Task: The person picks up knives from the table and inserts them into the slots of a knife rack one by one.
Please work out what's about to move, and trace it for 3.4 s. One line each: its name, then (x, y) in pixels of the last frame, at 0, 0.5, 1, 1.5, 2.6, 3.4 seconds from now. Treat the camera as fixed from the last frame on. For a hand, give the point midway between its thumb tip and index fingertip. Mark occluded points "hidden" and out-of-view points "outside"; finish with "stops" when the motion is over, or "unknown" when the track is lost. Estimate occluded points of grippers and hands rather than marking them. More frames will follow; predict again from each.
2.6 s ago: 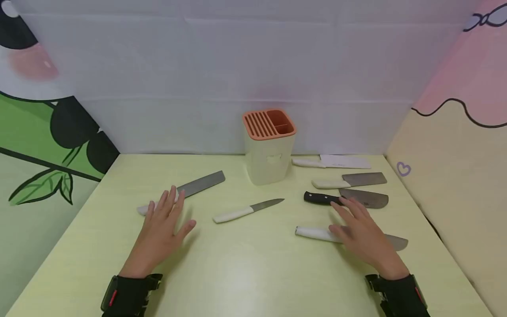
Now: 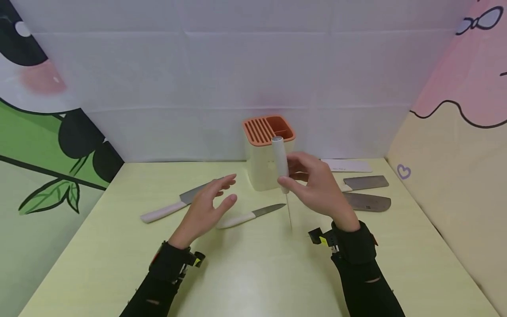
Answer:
large white-handled knife with metal end cap: (284, 178) (272, 185) (275, 183) (273, 183) (279, 163) (276, 90)
left hand: (229, 186) (232, 180) (237, 168) (262, 147) (278, 121) (274, 37)
right hand: (271, 172) (264, 172) (266, 173) (264, 172) (285, 159) (297, 157)

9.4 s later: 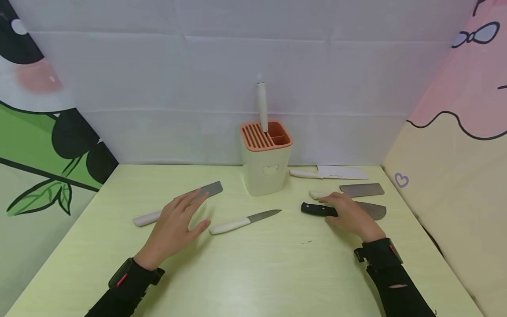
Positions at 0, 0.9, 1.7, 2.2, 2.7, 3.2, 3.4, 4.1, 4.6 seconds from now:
black-handled cleaver: (333, 211) (331, 211) (328, 206) (321, 199) (308, 189) (295, 182) (289, 180) (278, 184) (276, 185)
left hand: (199, 209) (201, 210) (201, 210) (201, 210) (201, 210) (201, 209) (202, 209) (202, 209) (209, 199)
right hand: (315, 210) (318, 210) (314, 204) (306, 196) (296, 186) (287, 175) (281, 174) (270, 177) (268, 178)

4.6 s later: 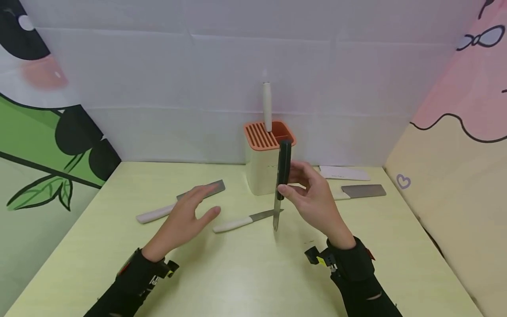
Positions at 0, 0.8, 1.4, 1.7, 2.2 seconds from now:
black-handled cleaver: (281, 184) (279, 185) (280, 185) (282, 182) (284, 139)
left hand: (212, 198) (269, 155) (279, 155) (280, 152) (283, 104)
right hand: (273, 176) (271, 177) (271, 177) (274, 175) (291, 168)

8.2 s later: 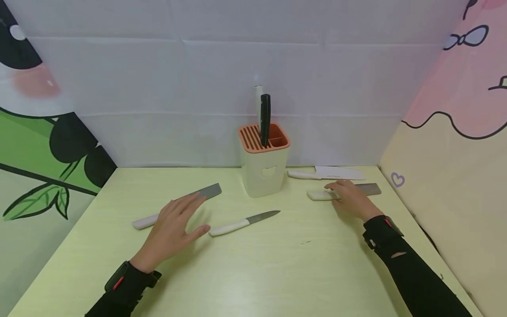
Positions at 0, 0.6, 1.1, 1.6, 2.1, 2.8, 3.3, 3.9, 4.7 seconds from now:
small cream-handled cleaver: (334, 194) (330, 194) (329, 194) (321, 189) (312, 186) (284, 188) (274, 189) (271, 194) (270, 197)
left hand: (199, 213) (199, 213) (199, 214) (200, 214) (201, 215) (200, 214) (200, 214) (200, 213) (236, 180)
right hand: (322, 194) (318, 196) (317, 195) (311, 188) (301, 184) (279, 185) (270, 184) (268, 188) (266, 189)

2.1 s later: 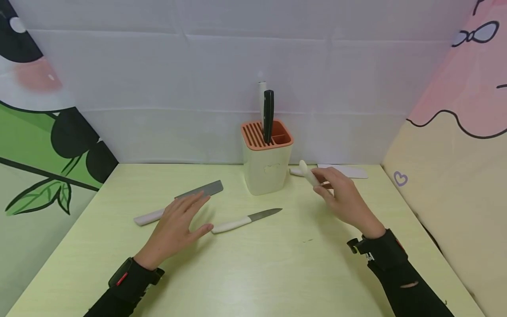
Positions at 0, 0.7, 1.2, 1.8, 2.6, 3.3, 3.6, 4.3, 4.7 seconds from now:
small cream-handled cleaver: (317, 185) (289, 188) (279, 188) (276, 194) (275, 196) (277, 196) (276, 196) (272, 172) (269, 127)
left hand: (202, 212) (202, 211) (202, 212) (202, 210) (239, 178) (275, 171) (276, 173) (270, 143) (265, 87)
right hand: (304, 182) (282, 183) (273, 182) (271, 186) (269, 187) (268, 187) (268, 188) (278, 180) (285, 176)

